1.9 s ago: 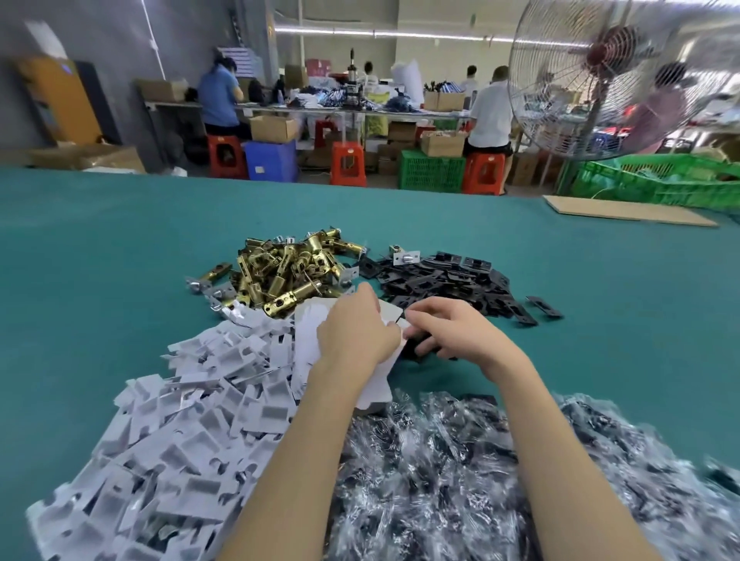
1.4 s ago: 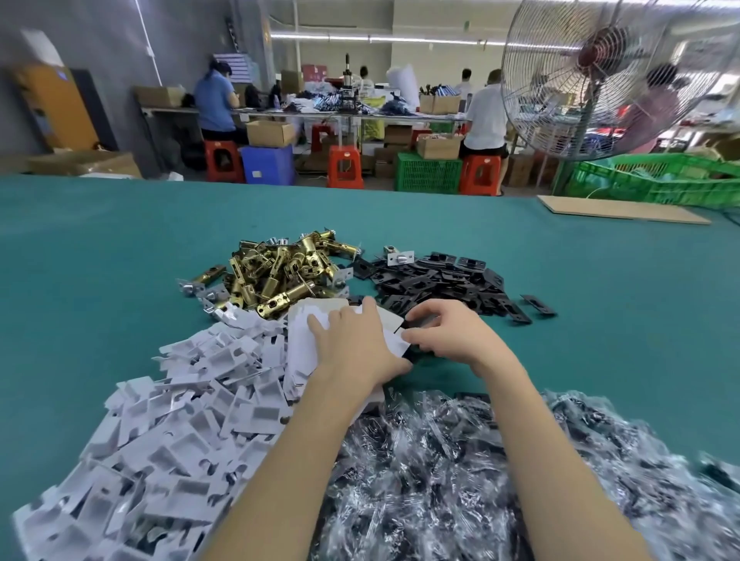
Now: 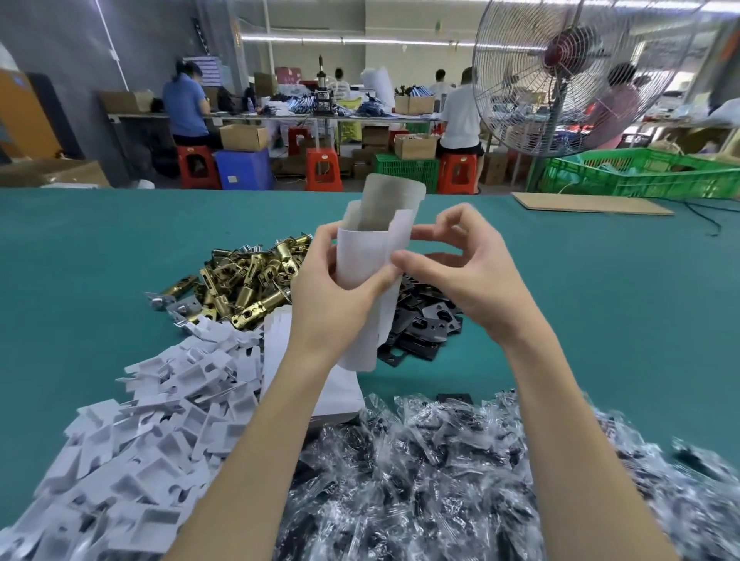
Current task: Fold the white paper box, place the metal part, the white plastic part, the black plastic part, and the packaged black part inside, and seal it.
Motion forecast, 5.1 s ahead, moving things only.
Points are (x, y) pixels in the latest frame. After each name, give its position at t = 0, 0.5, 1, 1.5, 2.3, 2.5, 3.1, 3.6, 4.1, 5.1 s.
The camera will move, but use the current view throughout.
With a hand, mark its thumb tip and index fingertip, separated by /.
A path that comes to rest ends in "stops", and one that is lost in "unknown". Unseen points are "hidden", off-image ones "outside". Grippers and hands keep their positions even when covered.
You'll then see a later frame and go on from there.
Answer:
white paper box: (372, 272) (397, 298) (392, 303) (397, 297) (405, 317) (411, 326) (443, 313) (441, 315) (440, 317) (421, 289)
left hand: (404, 265)/(368, 239) (392, 289)/(372, 244) (391, 291)/(372, 262) (377, 269)/(354, 223) (377, 253)/(379, 255) (386, 249)/(374, 267) (388, 253)/(400, 241) (389, 245)/(393, 250) (385, 250)/(392, 251) (373, 269)/(382, 273)
right hand: (394, 259)/(436, 236) (407, 267)/(443, 257) (403, 283)/(433, 257) (417, 266)/(419, 241) (418, 274)/(415, 248) (421, 277)/(413, 253) (431, 251)/(426, 231) (423, 253)/(418, 235) (422, 252)/(417, 238) (442, 260)/(416, 244)

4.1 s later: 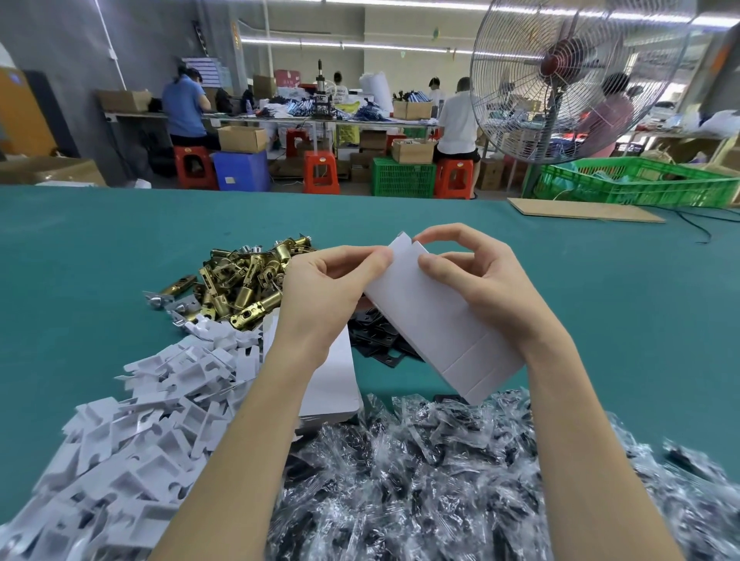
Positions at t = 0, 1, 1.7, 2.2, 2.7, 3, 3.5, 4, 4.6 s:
white paper box: (439, 317) (419, 291) (408, 299) (396, 280) (380, 274) (389, 307) (395, 306) (402, 306) (418, 315)
brass metal latch: hidden hidden hidden hidden (281, 249) (317, 243) (387, 190) (428, 251) hidden
left hand: (385, 252)/(392, 253) (373, 271)/(382, 274) (408, 314)/(401, 298) (386, 292)/(403, 296) (379, 304)/(386, 300) (401, 313)/(393, 304) (401, 323)/(386, 299) (403, 338)/(400, 297) (425, 343)/(421, 302)
right hand: (421, 254)/(416, 240) (440, 262)/(415, 246) (411, 285)/(428, 256) (303, 267)/(285, 259) (283, 247)/(286, 249) (327, 213)/(323, 216) (412, 168)/(413, 175) (445, 213)/(455, 228) (399, 262)/(404, 268)

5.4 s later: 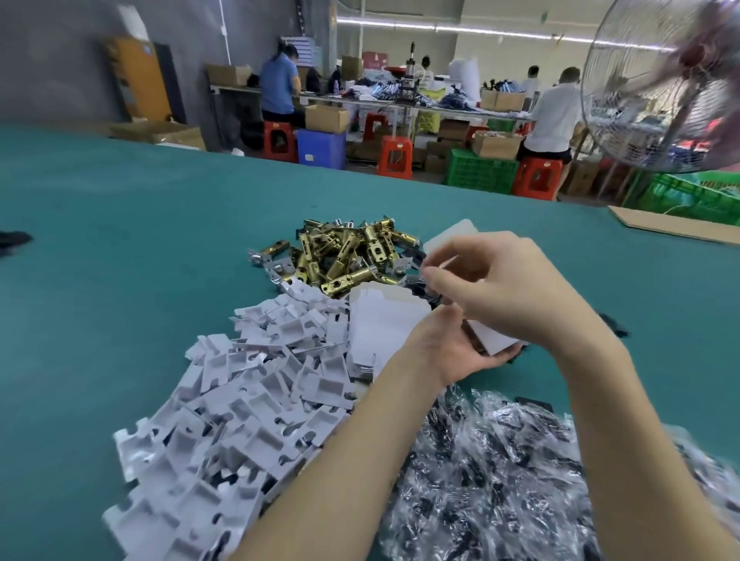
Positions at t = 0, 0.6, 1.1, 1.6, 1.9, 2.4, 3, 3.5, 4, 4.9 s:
white paper box: (486, 333) (485, 311) (485, 294) (496, 296) (502, 305) (475, 287) (476, 295) (512, 320) (534, 343) (535, 352)
white plastic part: hidden (320, 313) (542, 246) (522, 276) hidden hidden hidden hidden hidden hidden
black plastic plate: hidden hidden hidden hidden hidden (528, 328) (545, 327) (588, 251) (602, 271) hidden
right hand: (423, 269)/(421, 276) (320, 310)/(310, 310) (553, 234)/(546, 230) (535, 267)/(519, 267) (533, 275)/(505, 266) (526, 335)/(510, 313) (535, 332)/(542, 316) (602, 262)/(601, 249) (608, 274)/(616, 237) (549, 291)/(533, 299)

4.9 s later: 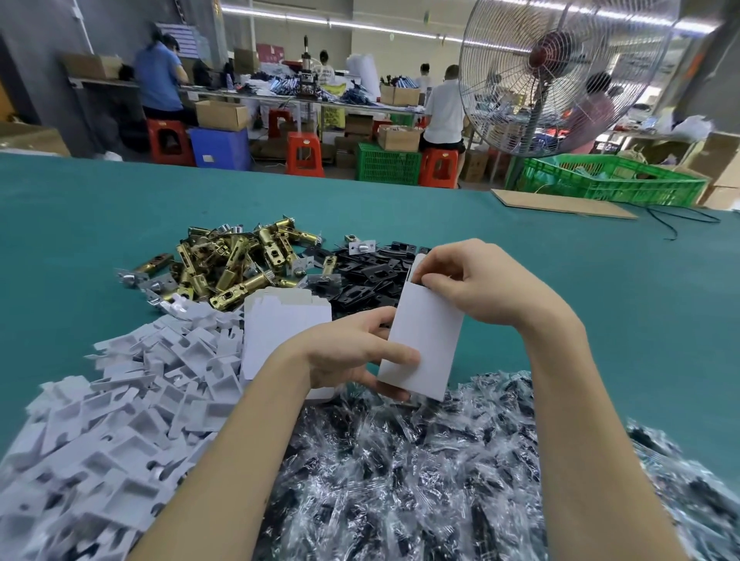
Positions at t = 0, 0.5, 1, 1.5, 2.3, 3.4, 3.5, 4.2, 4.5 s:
white paper box: (423, 333) (419, 314) (384, 281) (388, 270) (395, 287) (398, 312) (400, 313) (394, 320) (390, 323)
black part in clear bag: hidden hidden hidden (444, 383) (413, 272) hidden hidden hidden hidden
left hand: (417, 358)/(424, 326) (416, 343)/(419, 311) (392, 314)/(383, 273) (388, 307)/(388, 275) (392, 320)/(399, 287) (392, 339)/(396, 296) (392, 335)/(396, 294) (384, 282)/(379, 274) (377, 278)/(383, 269)
right hand: (427, 274)/(412, 284) (419, 260)/(408, 246) (431, 302)/(435, 303) (436, 376)/(430, 358) (430, 257)/(406, 249) (428, 265)/(382, 285) (421, 272)/(383, 293) (412, 288)/(383, 315) (407, 287)/(382, 314)

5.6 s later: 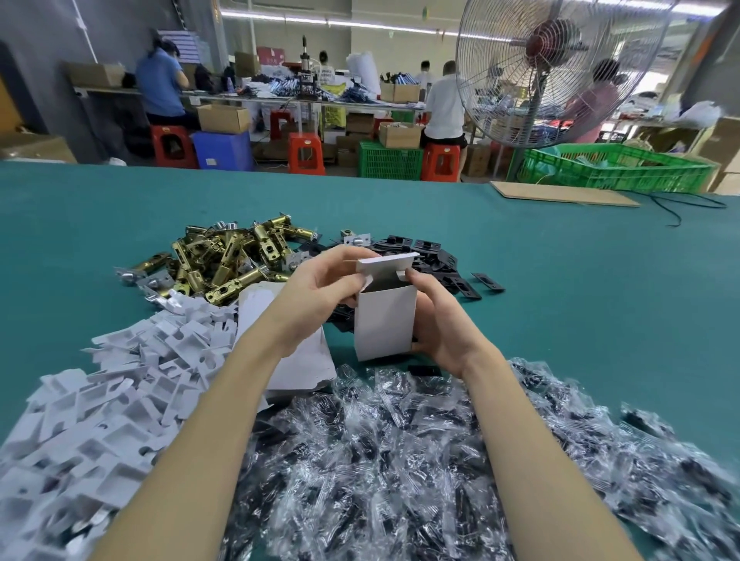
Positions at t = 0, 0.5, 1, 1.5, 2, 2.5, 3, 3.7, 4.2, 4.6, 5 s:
white paper box: (385, 315) (380, 316) (375, 318) (375, 320) (389, 325) (391, 317) (423, 271) (520, 290) (520, 295) (505, 286) (508, 300)
left hand: (364, 275)/(379, 263) (360, 281)/(385, 263) (366, 278)/(378, 264) (372, 290)/(380, 267) (391, 299)/(404, 277) (380, 286)/(396, 271) (352, 255)/(348, 253) (380, 295)/(383, 302) (381, 297)/(385, 305) (381, 297)/(385, 303) (339, 268)/(345, 281)
right hand: (404, 271)/(372, 295) (398, 268)/(371, 297) (405, 265)/(365, 292) (401, 261)/(364, 294) (398, 265)/(380, 277) (385, 336)/(382, 311) (441, 274)/(447, 270) (513, 313)/(540, 293) (514, 309)/(538, 301) (489, 288)/(514, 274) (347, 316)/(342, 321)

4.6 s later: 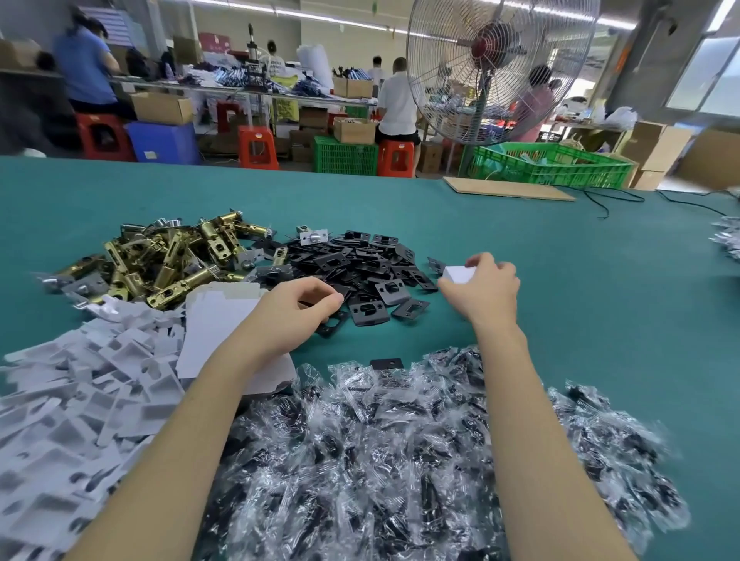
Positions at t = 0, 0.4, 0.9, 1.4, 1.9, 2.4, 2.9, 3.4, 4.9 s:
white paper box: (219, 325) (219, 325) (261, 340) (311, 274) (302, 273) (304, 266) (314, 269) (311, 285) (319, 297)
left hand: (341, 292)/(345, 299) (296, 264)/(304, 278) (290, 258)/(290, 271) (366, 281)/(306, 239) (374, 290)/(304, 242) (377, 303)/(318, 248) (373, 284)/(334, 250) (330, 277)/(331, 249) (324, 236)/(328, 234)
right hand: (446, 279)/(469, 265) (307, 313)/(301, 319) (294, 331)/(316, 328) (352, 317)/(334, 262) (352, 250)/(347, 208) (347, 257)/(342, 250) (337, 264)/(347, 230) (351, 262)/(359, 237) (354, 273)/(358, 249)

